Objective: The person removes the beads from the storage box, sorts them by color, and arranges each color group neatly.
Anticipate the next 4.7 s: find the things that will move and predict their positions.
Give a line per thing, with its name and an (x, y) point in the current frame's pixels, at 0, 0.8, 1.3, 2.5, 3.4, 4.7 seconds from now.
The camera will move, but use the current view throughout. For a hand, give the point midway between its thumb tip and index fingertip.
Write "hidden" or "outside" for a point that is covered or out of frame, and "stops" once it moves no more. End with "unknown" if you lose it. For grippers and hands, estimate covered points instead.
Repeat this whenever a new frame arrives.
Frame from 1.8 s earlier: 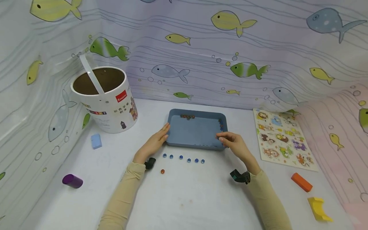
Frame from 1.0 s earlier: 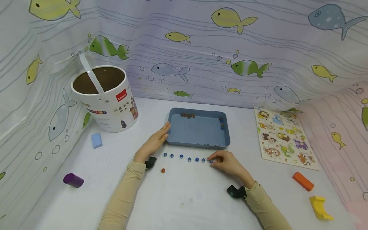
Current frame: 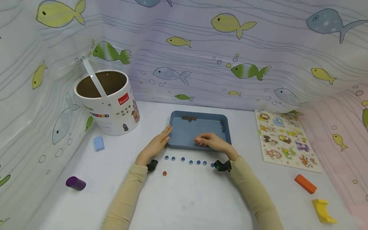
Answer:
right hand: (193, 140) (205, 139) (208, 121) (198, 121) (186, 118) (190, 121)

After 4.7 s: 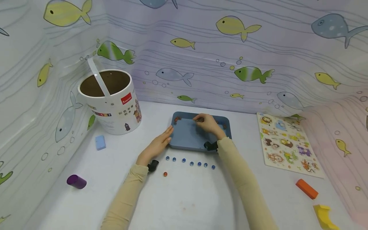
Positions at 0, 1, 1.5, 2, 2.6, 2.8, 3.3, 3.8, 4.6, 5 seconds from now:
blue glass bead: (195, 121) (222, 156) (220, 167) stops
blue glass bead: hidden hidden hidden hidden hidden hidden hidden hidden (213, 127) (224, 135)
right hand: (192, 122) (218, 157) (216, 168) (222, 150) (214, 121) (216, 121) (213, 125) (209, 128) (209, 127) (222, 136)

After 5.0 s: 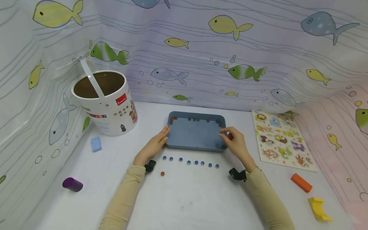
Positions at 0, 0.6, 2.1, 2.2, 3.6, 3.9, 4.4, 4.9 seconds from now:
blue glass bead: (220, 133) (227, 161) (223, 166) stops
blue glass bead: hidden hidden hidden hidden (204, 122) (210, 122) (229, 140) (232, 163)
right hand: (217, 134) (225, 162) (214, 121) (213, 121) (201, 122) (207, 122) (225, 140) (228, 166)

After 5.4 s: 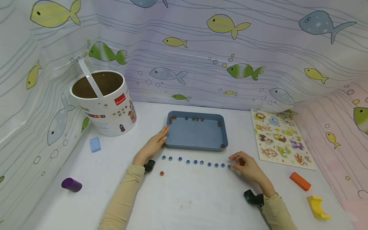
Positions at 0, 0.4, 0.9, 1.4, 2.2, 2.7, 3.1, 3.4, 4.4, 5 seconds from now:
right hand: (227, 163) (209, 142) (171, 139) (176, 143) (201, 136) (204, 130) (217, 111) (215, 114) (209, 119) (210, 121)

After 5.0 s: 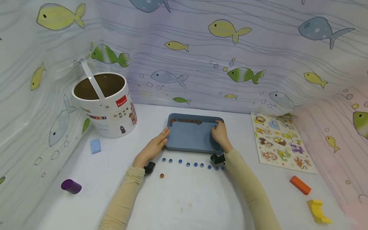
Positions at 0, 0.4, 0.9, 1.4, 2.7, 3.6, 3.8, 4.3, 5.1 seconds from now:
blue glass bead: hidden hidden (207, 123) (205, 125) (236, 168) stops
right hand: (211, 123) (212, 122) (205, 122) (203, 125) (234, 169) (227, 135) (218, 122) (208, 121) (208, 115)

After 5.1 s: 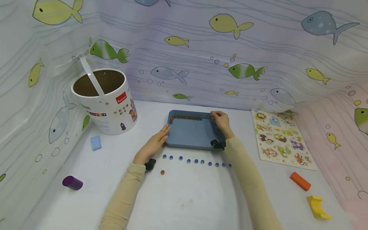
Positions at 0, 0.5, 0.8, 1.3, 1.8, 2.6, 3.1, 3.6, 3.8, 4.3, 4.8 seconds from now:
amber glass bead: hidden hidden hidden (195, 119) (196, 119) (176, 156) (171, 175) stops
right hand: (209, 112) (197, 120) (195, 121) (193, 120) (194, 121) (173, 156) (168, 176) (174, 144) (177, 134) (166, 141) (167, 142)

